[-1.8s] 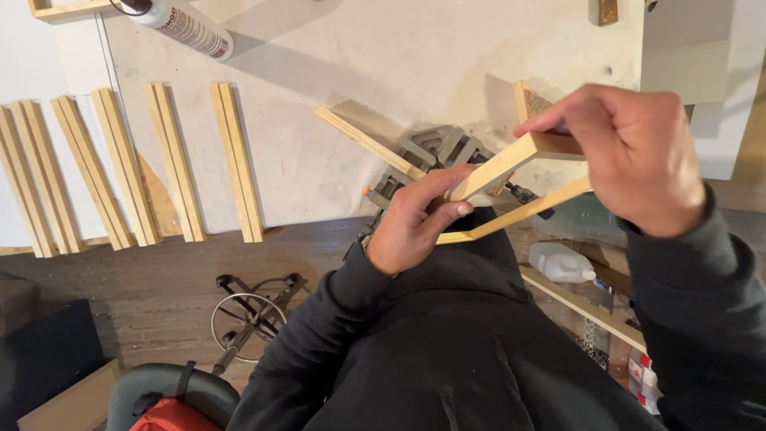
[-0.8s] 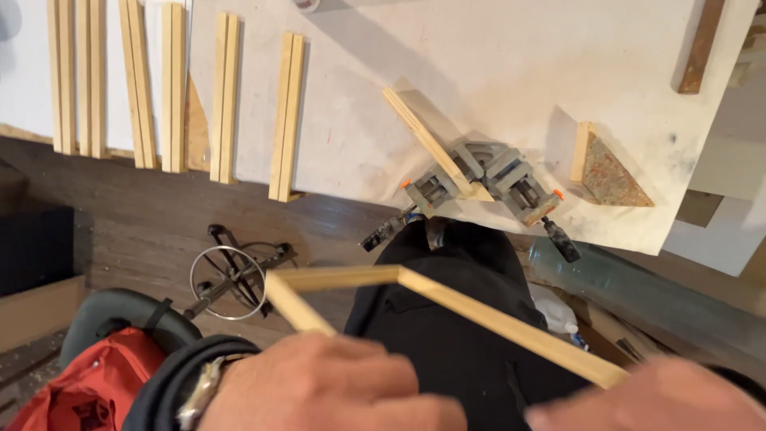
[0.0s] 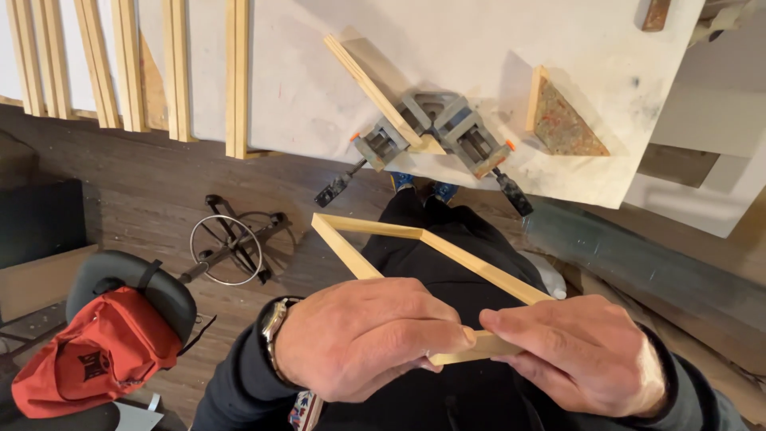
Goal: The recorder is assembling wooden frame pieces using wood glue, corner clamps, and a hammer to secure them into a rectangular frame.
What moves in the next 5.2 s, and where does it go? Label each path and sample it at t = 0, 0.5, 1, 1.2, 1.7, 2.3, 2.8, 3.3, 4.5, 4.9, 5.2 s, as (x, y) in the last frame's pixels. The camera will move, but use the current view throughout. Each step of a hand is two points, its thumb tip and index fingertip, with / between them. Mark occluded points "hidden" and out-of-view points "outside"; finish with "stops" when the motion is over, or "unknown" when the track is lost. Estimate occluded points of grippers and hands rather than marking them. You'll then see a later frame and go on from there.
assembled rectangular wooden frame: (431, 287) (449, 278) (262, 52) outside outside outside stops
grey metal corner clamp: (433, 129) (433, 129) (433, 129) (433, 129) (433, 129) (433, 129) (433, 129) (440, 125) (474, 101) (481, 102) (477, 95)
short mitered wooden strip: (373, 92) (373, 92) (373, 92) (373, 92) (373, 92) (373, 92) (373, 92) (373, 92) (373, 92) (427, 106) (435, 121)
left hand: (436, 369)/(455, 332) (372, 284)/(421, 257) unknown
right hand: (500, 354)/(494, 315) (549, 323)/(548, 287) (521, 148)/(548, 86) (423, 154)/(431, 120) (395, 190)/(405, 168) (449, 183)/(455, 205) (461, 166)/(479, 132) (444, 172)/(452, 155) (516, 133)/(542, 94) (525, 131)/(532, 98) (520, 120)/(524, 90)

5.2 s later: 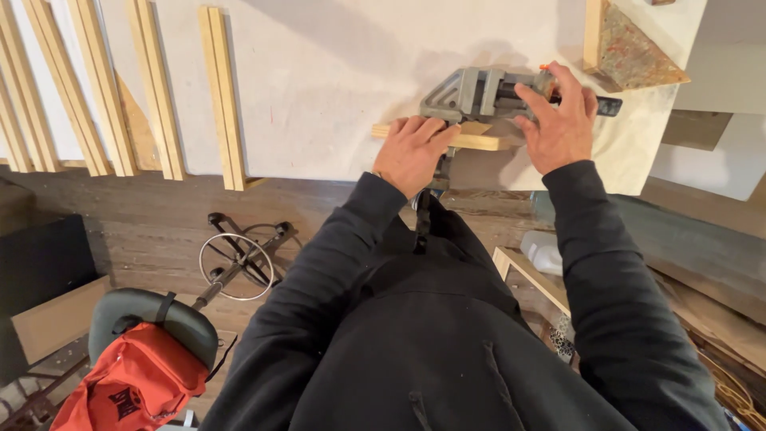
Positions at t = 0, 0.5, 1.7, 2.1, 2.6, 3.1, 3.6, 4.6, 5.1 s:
short mitered wooden strip: (436, 136) (443, 151) stops
three-sided wooden frame section: (12, 108) (12, 108) (12, 108) outside outside (281, 218) (334, 243) (259, 269) (266, 268)
three-sided wooden frame section: (18, 105) (18, 105) (18, 105) (6, 91) outside (288, 213) (340, 235) (260, 258) (268, 257)
left hand: (439, 151)/(457, 127) (291, 129)/(267, 106) outside (19, 154)/outside outside (242, 258)/(227, 239) (354, 336)/(336, 271) (356, 290)/(348, 250) (359, 286)/(354, 247)
right hand: (520, 123)/(522, 94) (513, 142)/(527, 117) (382, 335)/(368, 318) (289, 280)/(285, 254) (286, 272)/(282, 248) (317, 283)/(323, 219) (365, 281)/(376, 261) (425, 255)/(398, 256) (400, 257)/(397, 258)

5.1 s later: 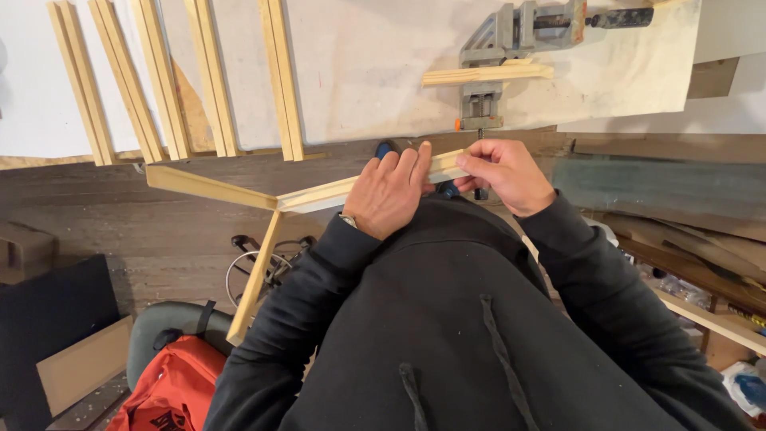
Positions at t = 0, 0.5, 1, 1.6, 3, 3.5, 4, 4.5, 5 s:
three-sided wooden frame section: (329, 200) (334, 209) (337, 208) (345, 196) (235, 137) (196, 214) (192, 150) (259, 51) (268, 43)
three-sided wooden frame section: (329, 190) (334, 199) (337, 198) (345, 187) (233, 129) (189, 210) (188, 146) (257, 43) (267, 35)
left hand: (430, 186)/(425, 141) (427, 211)/(438, 157) (410, 176)/(409, 173) (418, 175)/(416, 166) (312, 107)/(310, 107) (256, 155)/(251, 160) (271, 98)/(265, 103) (359, 23)/(351, 14) (380, 28)/(365, 13)
right hand: (463, 158)/(458, 165) (471, 168)/(463, 175) (470, 164)/(462, 169) (469, 164)/(467, 167) (393, 81)/(384, 83) outside outside outside outside

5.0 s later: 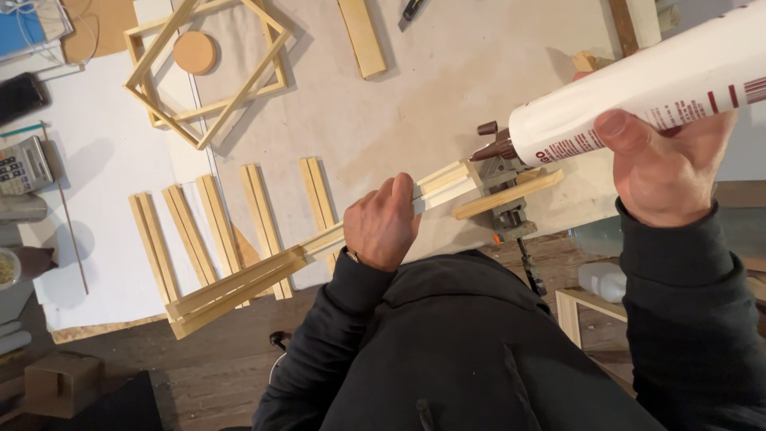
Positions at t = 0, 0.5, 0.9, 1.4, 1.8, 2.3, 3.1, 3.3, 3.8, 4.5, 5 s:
three-sided wooden frame section: (329, 243) (329, 246) (331, 250) (335, 251) (335, 254) (335, 257) stops
three-sided wooden frame section: (327, 235) (326, 238) (329, 242) (332, 243) (332, 246) (332, 249) (333, 249) (332, 249) stops
white glue bottle with brown nozzle: (640, 93) (627, 98) (621, 95) (621, 96) (617, 95) (608, 105) (614, 105) (606, 109) (608, 116) (604, 115) (602, 115)
right hand: (605, 119)/(633, 68) (600, 121)/(642, 58) (598, 117)/(641, 62) (597, 116)/(631, 61) (592, 114)/(633, 54) (578, 132)/(619, 67) (585, 135)/(622, 76) (578, 136)/(619, 68) (580, 145)/(604, 94) (581, 141)/(606, 90) (578, 140)/(610, 96)

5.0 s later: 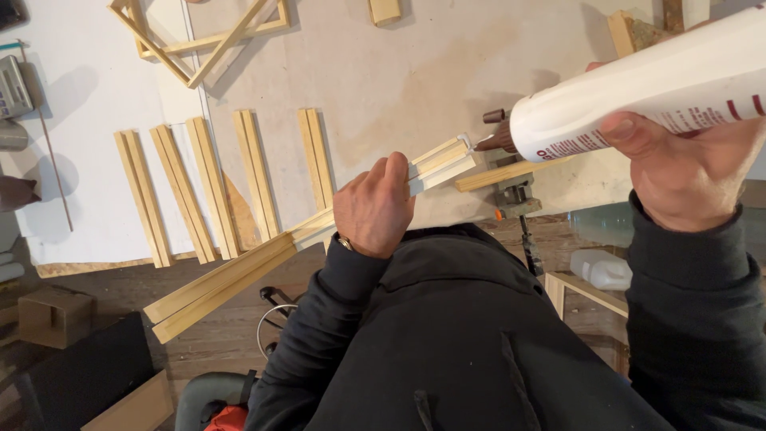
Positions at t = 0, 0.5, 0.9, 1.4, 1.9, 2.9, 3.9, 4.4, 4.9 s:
short mitered wooden strip: (509, 172) (509, 172) (509, 172) (509, 172) (509, 172) (509, 172) (545, 164) (552, 155) (552, 155)
three-sided wooden frame section: (320, 229) (318, 230) (316, 231) (306, 236) (256, 291) (256, 262) (341, 236) (383, 242) (402, 242)
three-sided wooden frame section: (316, 220) (315, 221) (312, 222) (303, 227) (256, 286) (250, 263) (326, 234) (361, 248) (381, 247)
white glue bottle with brown nozzle: (640, 92) (640, 96) (634, 96) (635, 109) (456, 119) (290, 35) stops
triangular chipboard block: (637, 34) (637, 34) (637, 34) (637, 34) (637, 34) (637, 34) (637, 34) outside hidden
left hand: (402, 179)/(395, 179) (401, 180)/(394, 179) (402, 181)/(392, 177) (385, 174)/(377, 178) (319, 221)/(310, 229) (323, 213)/(316, 212) (419, 195)/(414, 201) (448, 202)/(443, 203) (469, 199)/(466, 199)
right hand: (605, 120)/(650, 73) (603, 125)/(657, 59) (599, 128)/(646, 68) (609, 133)/(652, 73) (466, 93)/(446, 106) (433, 179)/(441, 162) (518, 185)/(529, 154) (651, 73)/(672, 15) unknown

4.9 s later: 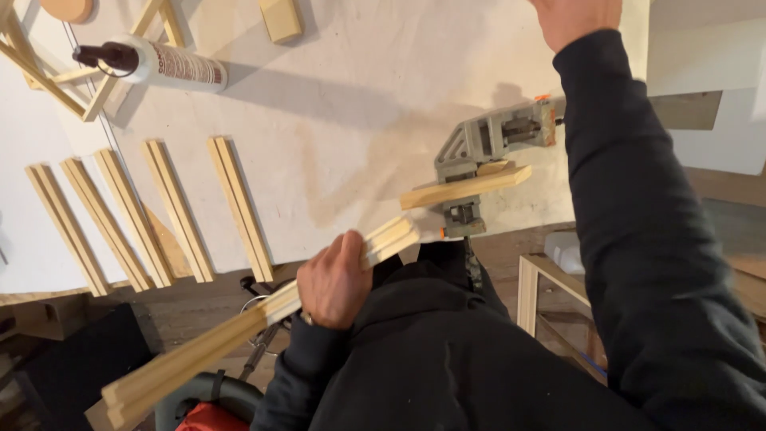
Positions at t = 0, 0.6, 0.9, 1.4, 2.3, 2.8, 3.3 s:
three-sided wooden frame section: (284, 306) (339, 218) (347, 206) (367, 205) (348, 211) (399, 120) (489, 106)
three-sided wooden frame section: (279, 299) (341, 209) (349, 198) (370, 198) (382, 188) stops
left hand: (362, 250)/(355, 252) (432, 203)/(426, 167) (437, 207)/(427, 156) (435, 205)/(429, 159) (419, 188)/(413, 160) (230, 56)/(280, 23) (333, 186)/(332, 177)

